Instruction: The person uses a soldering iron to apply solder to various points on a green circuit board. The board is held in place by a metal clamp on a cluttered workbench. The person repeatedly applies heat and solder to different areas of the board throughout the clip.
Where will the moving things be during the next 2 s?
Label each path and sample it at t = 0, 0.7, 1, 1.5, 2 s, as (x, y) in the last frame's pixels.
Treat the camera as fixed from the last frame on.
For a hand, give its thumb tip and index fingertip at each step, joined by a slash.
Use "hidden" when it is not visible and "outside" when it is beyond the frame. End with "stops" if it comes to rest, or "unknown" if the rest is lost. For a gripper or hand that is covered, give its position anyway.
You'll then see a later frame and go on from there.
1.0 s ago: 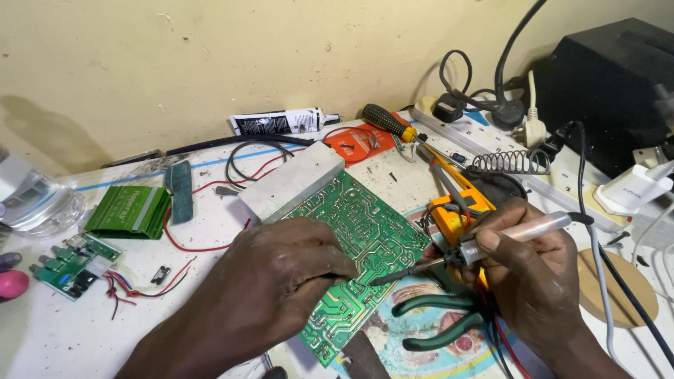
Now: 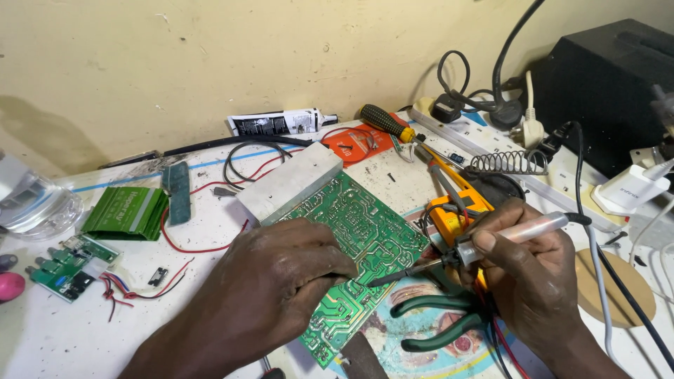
soldering iron: (493, 241) (521, 203) (504, 208) (579, 178) outside
short piece of solder wire: (350, 282) (315, 245) (286, 227) (202, 202) hidden
left hand: (330, 271)/(355, 277) (332, 248)/(343, 245) (308, 236)/(316, 232) (217, 201)/(225, 191) (286, 283)/(269, 235)
right hand: (481, 236)/(486, 240) (551, 194)/(527, 192) (541, 200)/(506, 187) (605, 168)/(575, 161) outside

